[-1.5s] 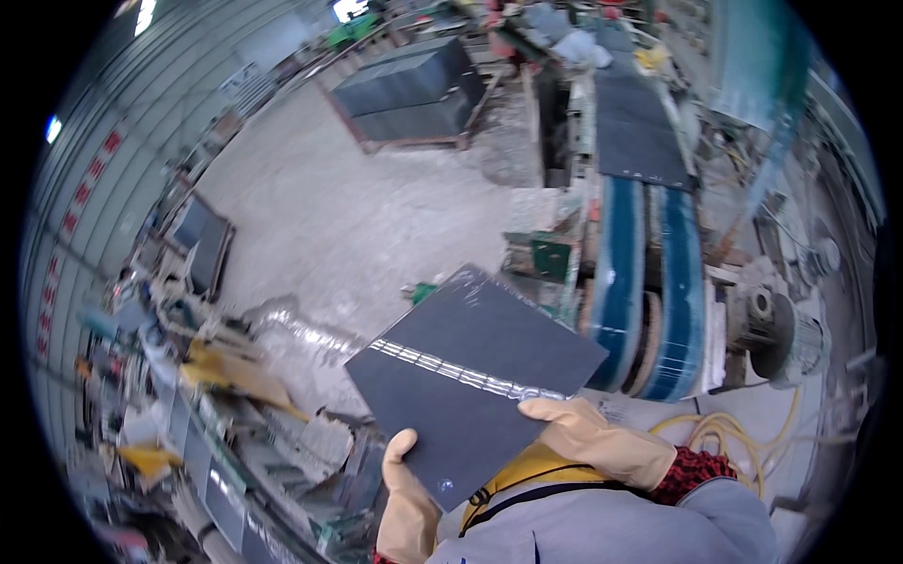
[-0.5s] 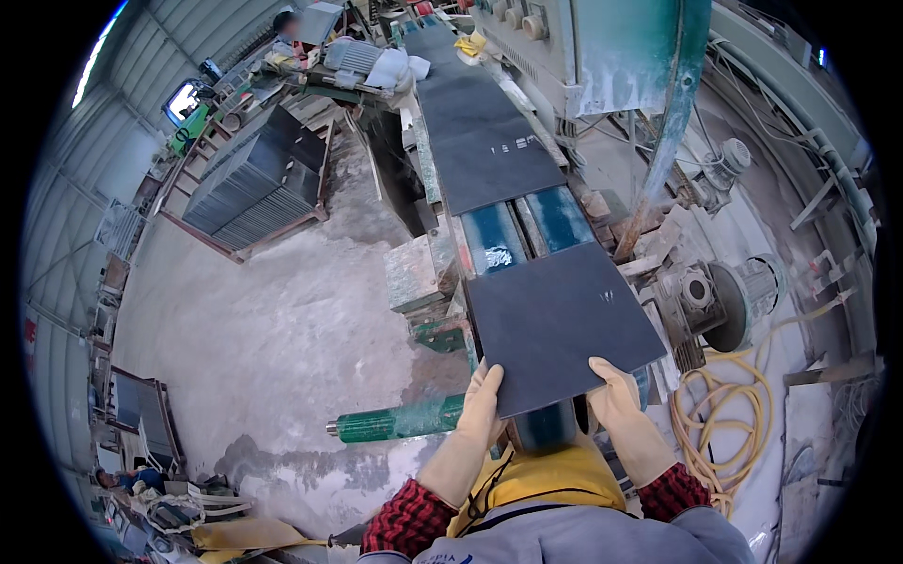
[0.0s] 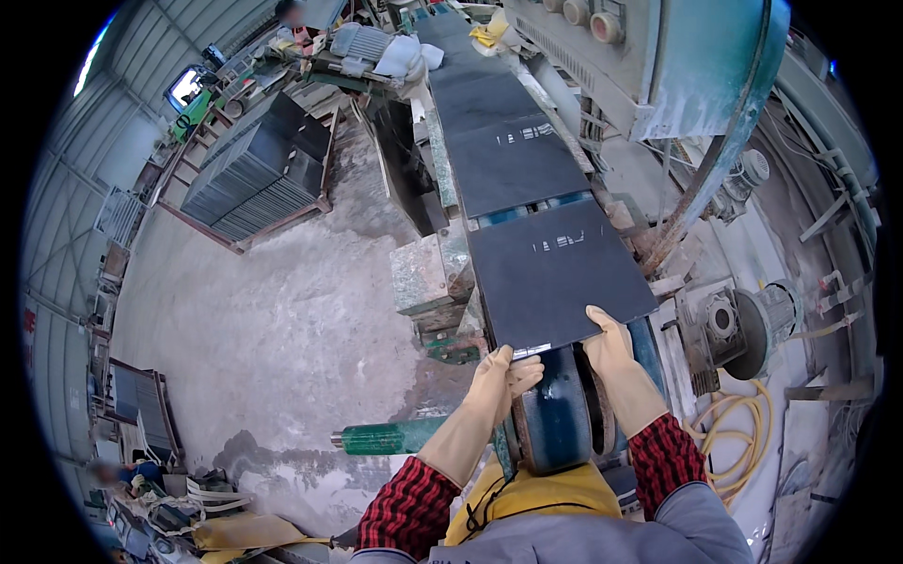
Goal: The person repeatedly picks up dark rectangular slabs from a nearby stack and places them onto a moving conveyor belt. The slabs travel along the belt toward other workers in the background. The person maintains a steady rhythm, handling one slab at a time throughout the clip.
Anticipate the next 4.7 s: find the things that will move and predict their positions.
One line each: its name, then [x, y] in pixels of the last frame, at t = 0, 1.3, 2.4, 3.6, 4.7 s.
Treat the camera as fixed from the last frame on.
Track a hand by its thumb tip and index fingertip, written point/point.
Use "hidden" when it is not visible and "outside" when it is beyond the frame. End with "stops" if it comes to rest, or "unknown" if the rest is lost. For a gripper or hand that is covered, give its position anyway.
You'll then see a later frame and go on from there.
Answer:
dark gray stone slab: [555, 276] [538, 252] [490, 373] stops
left hand: [509, 345]/[523, 352] [499, 323]/[509, 322] outside outside outside
right hand: [593, 311]/[588, 304] [583, 296]/[571, 305] [453, 466]/[452, 475] outside [434, 543]/[441, 547]

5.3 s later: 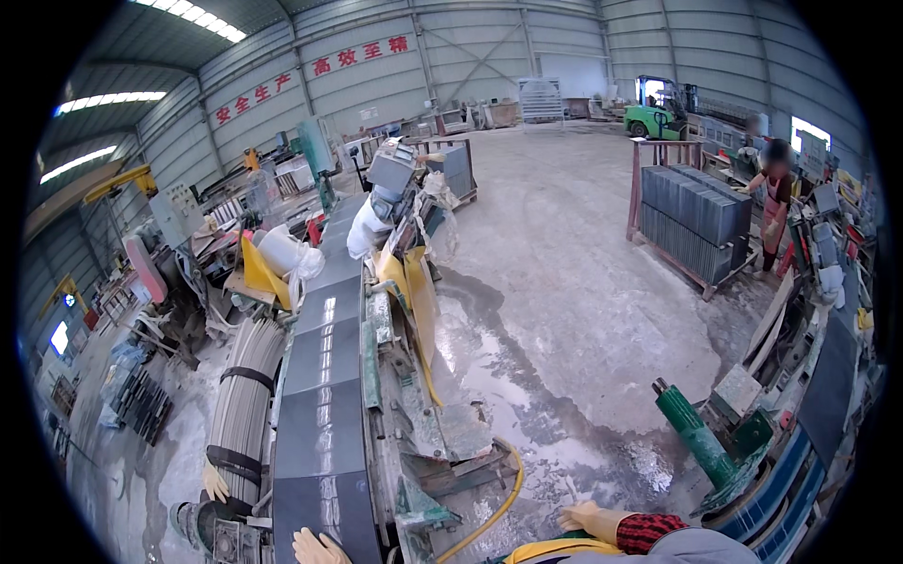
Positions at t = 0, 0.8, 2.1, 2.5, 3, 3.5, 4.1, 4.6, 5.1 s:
dark gray stone slab: [325, 519] [325, 519] [325, 519] [325, 519] [325, 519] [325, 519] [325, 519] [337, 562] [306, 558]
left hand: [321, 536]/[306, 531] [325, 540]/[310, 534] [337, 540]/[321, 534] [334, 547]/[318, 541] [332, 560]/[314, 550] outside outside outside outside
right hand: [562, 510]/[559, 520] [569, 510]/[556, 521] [586, 503]/[576, 508] [581, 506]/[577, 510] [573, 506]/[572, 507] [580, 502]/[580, 502] [587, 498]/[587, 502] [575, 504]/[575, 504] [565, 510]/[562, 511]

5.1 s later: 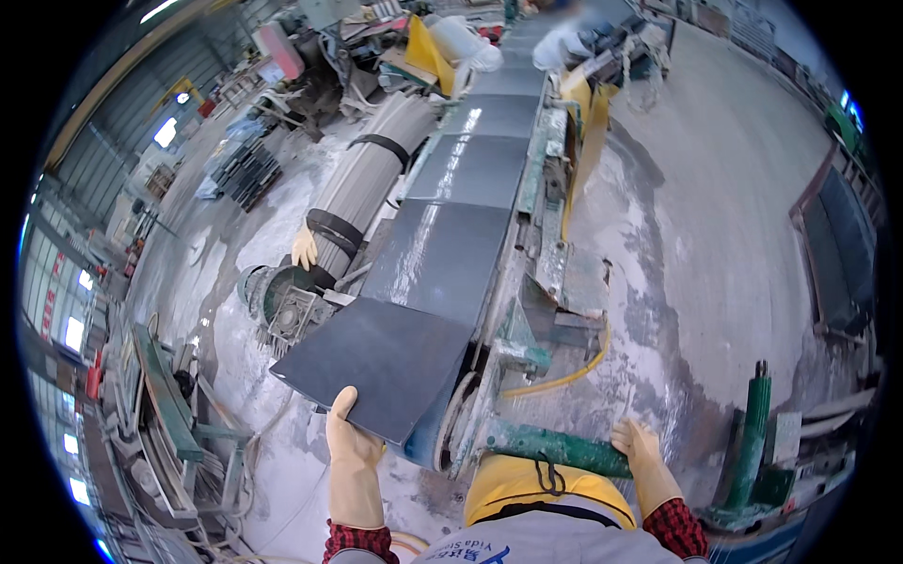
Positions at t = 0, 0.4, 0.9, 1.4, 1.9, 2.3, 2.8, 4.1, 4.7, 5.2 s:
dark gray stone slab: [378, 365] [383, 400] [745, 480] outside hidden hidden hidden hidden hidden hidden
left hand: [349, 389]/[360, 374] [323, 441]/[343, 405] [676, 477]/[687, 448] [760, 528]/[763, 523] [768, 538]/[767, 537] [774, 529]/[764, 537] [782, 524]/[776, 531] [643, 411]/[631, 400] [481, 373]/[470, 351] [488, 297]/[486, 278]
right hand: [628, 420]/[624, 418] [618, 418]/[608, 415] [719, 497]/[712, 472] outside outside outside outside [776, 496]/[768, 488] [714, 444]/[699, 436] [671, 400]/[658, 398]

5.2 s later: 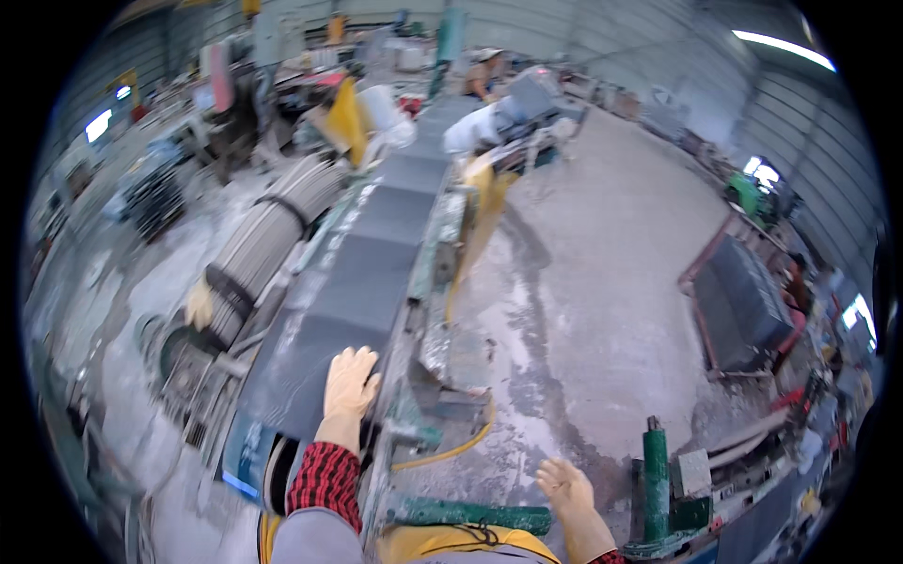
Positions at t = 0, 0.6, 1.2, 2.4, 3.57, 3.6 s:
left hand: [376, 377]/[374, 358] [375, 363]/[369, 342] [346, 453]/[333, 432] [262, 420]/[244, 405] [250, 420]/[239, 412] [251, 416]/[239, 409]
right hand: [564, 460]/[551, 460] [524, 465]/[512, 466] [527, 485]/[510, 486] [540, 481]/[533, 484] [520, 482]/[517, 483] [521, 481]/[518, 482]

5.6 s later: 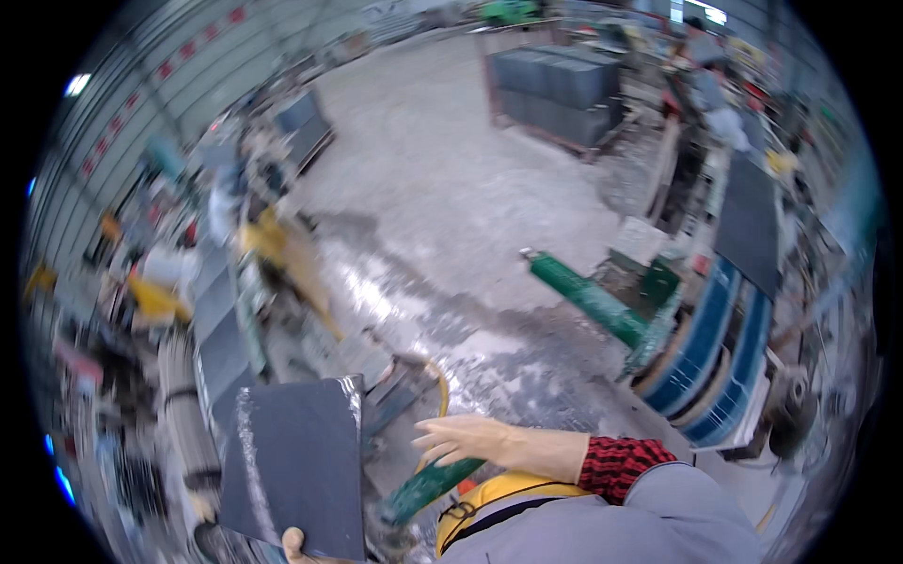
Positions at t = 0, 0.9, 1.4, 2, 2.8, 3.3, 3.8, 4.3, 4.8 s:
dark gray stone slab: [296, 465] [726, 356] [734, 326] [740, 302] [742, 276] stops
left hand: [301, 523]/[316, 496] [681, 337]/[682, 328] [692, 313]/[694, 311] [696, 291]/[699, 289] [625, 297]/[621, 293] [424, 418]/[419, 414] [313, 481]/[298, 474] [278, 423]/[264, 413] [274, 408]/[257, 402]
right hand: [436, 424]/[421, 430] [719, 397]/[717, 390] [728, 369]/[726, 364] [731, 346]/[729, 346] [758, 311]/[745, 321] [613, 316]/[606, 335] [550, 354]/[529, 363] [467, 379]/[458, 387] [458, 403]/[453, 414]

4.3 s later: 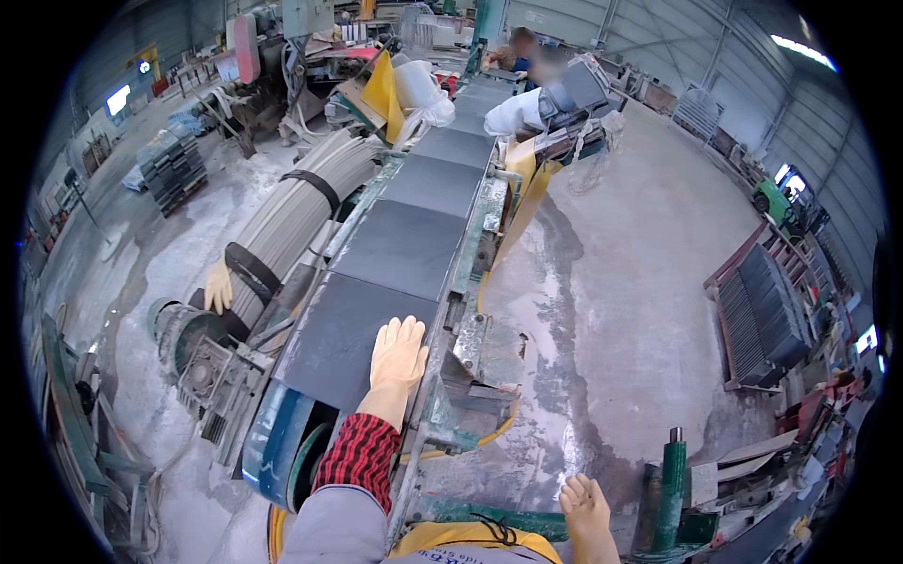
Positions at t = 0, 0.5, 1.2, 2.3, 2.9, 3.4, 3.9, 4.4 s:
left hand: [424, 348]/[419, 324] [432, 331]/[423, 307] [349, 397]/[339, 376] [353, 409]/[340, 390] [351, 416]/[338, 396] [347, 420]/[335, 401] [346, 425]/[332, 406] [344, 430]/[330, 411]
right hand: [596, 482]/[579, 477] [559, 482]/[544, 484] [548, 481]/[535, 484] [544, 453]/[532, 457] [549, 461]/[536, 464] [550, 470]/[537, 473] stops

